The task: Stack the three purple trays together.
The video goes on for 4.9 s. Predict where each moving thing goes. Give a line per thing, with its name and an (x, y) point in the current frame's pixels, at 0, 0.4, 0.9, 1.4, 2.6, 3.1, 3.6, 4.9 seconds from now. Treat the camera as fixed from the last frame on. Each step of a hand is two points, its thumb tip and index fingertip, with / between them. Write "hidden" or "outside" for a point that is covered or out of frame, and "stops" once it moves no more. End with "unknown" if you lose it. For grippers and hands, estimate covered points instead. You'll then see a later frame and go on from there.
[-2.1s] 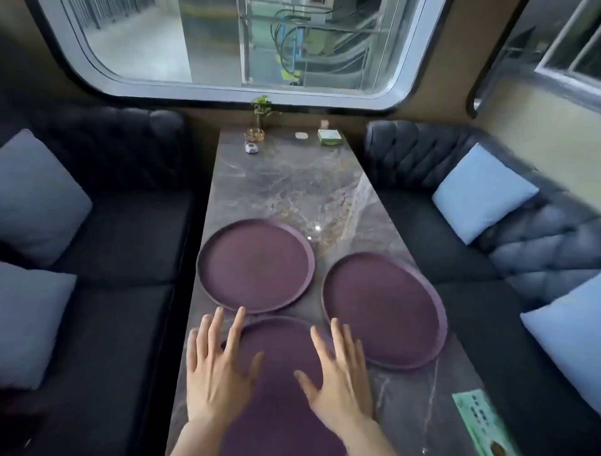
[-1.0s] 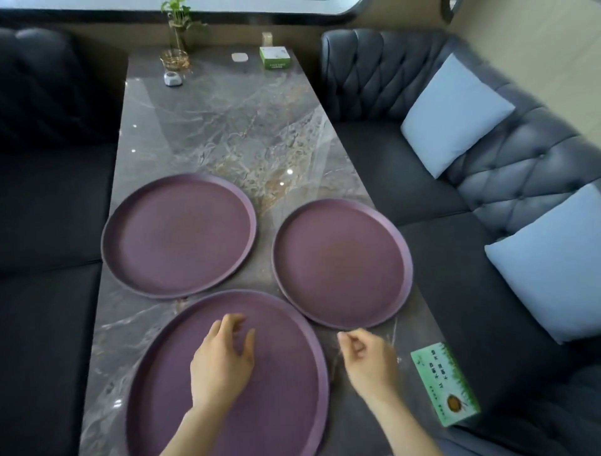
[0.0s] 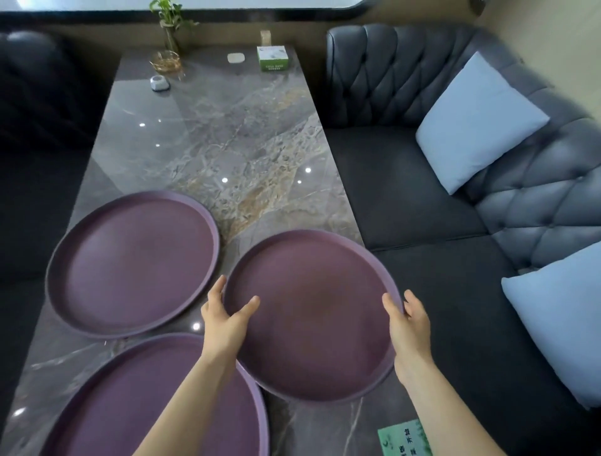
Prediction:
round purple tray: (312, 315) (239, 381) (160, 453) outside (231, 423) (225, 413) (207, 361) hidden
round purple tray: (132, 263) (132, 263) (132, 263) (132, 263) (132, 263) (132, 263) (133, 265) (218, 391)
left hand: (257, 298)/(225, 276) (115, 375)/(109, 363) outside outside outside/(112, 432) (50, 392)/(55, 382) (52, 280)/(26, 283) (121, 371)/(117, 351)
right hand: (388, 295)/(408, 287) (326, 371)/(337, 360) (230, 455)/(265, 426) outside/(261, 442) (300, 414)/(328, 372) (259, 358)/(272, 341) (195, 250)/(217, 235) (305, 418)/(311, 414)

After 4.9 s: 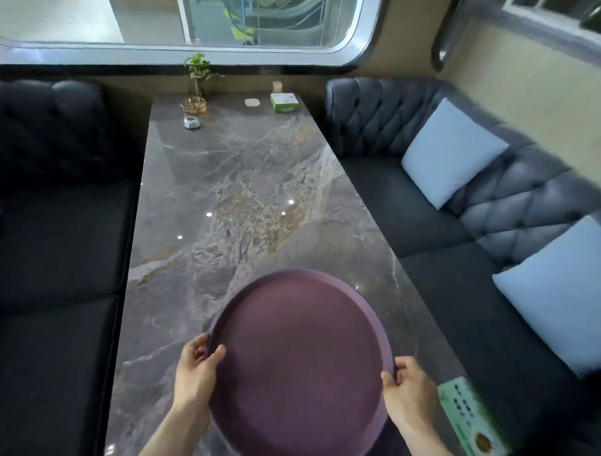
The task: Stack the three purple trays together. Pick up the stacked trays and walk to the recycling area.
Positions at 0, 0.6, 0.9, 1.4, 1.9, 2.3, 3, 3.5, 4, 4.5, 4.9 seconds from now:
round purple tray: (300, 367) (315, 390) (312, 391) (312, 392) (312, 392) (311, 392) (311, 393) (276, 337) (179, 211) (189, 169) (500, 198)
left hand: (224, 351)/(214, 337) (241, 378)/(231, 363) (233, 373)/(227, 363) (229, 371)/(229, 368) (230, 372)/(226, 367) (234, 374)/(228, 368) (244, 364)/(221, 369) (188, 330)/(162, 326) outside outside (287, 116)/(190, 39)
right hand: (385, 374)/(390, 369) (399, 406)/(399, 395) (400, 401)/(401, 392) (402, 401)/(402, 406) (400, 397)/(399, 400) (400, 396)/(401, 395) (385, 383)/(400, 388) (347, 303)/(373, 289) (322, 127)/(381, 107) (413, 68)/(501, 20) outside

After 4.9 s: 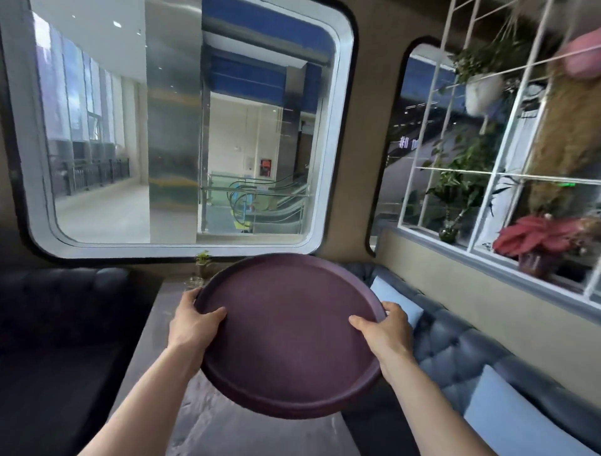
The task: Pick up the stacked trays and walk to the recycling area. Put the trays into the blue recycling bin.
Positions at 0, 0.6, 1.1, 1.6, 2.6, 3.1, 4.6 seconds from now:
round purple tray: (291, 333) outside hidden hidden hidden hidden hidden
left hand: (227, 310)/(206, 289) (519, 379)/(486, 346) outside unknown
right hand: (349, 317)/(378, 305) outside unknown

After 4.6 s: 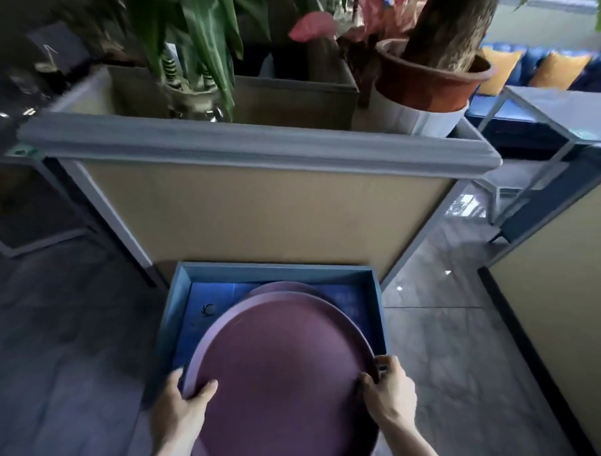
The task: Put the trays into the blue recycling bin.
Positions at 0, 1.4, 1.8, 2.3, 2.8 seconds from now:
round purple tray: (282, 386) (285, 362) stops
left hand: (219, 388)/(193, 376) (220, 352)/(211, 346) (214, 348)/(206, 341) stops
right hand: (363, 378)/(373, 364) (362, 356)/(357, 336) (364, 355)/(358, 342) (363, 356)/(354, 349) (363, 355)/(354, 344)

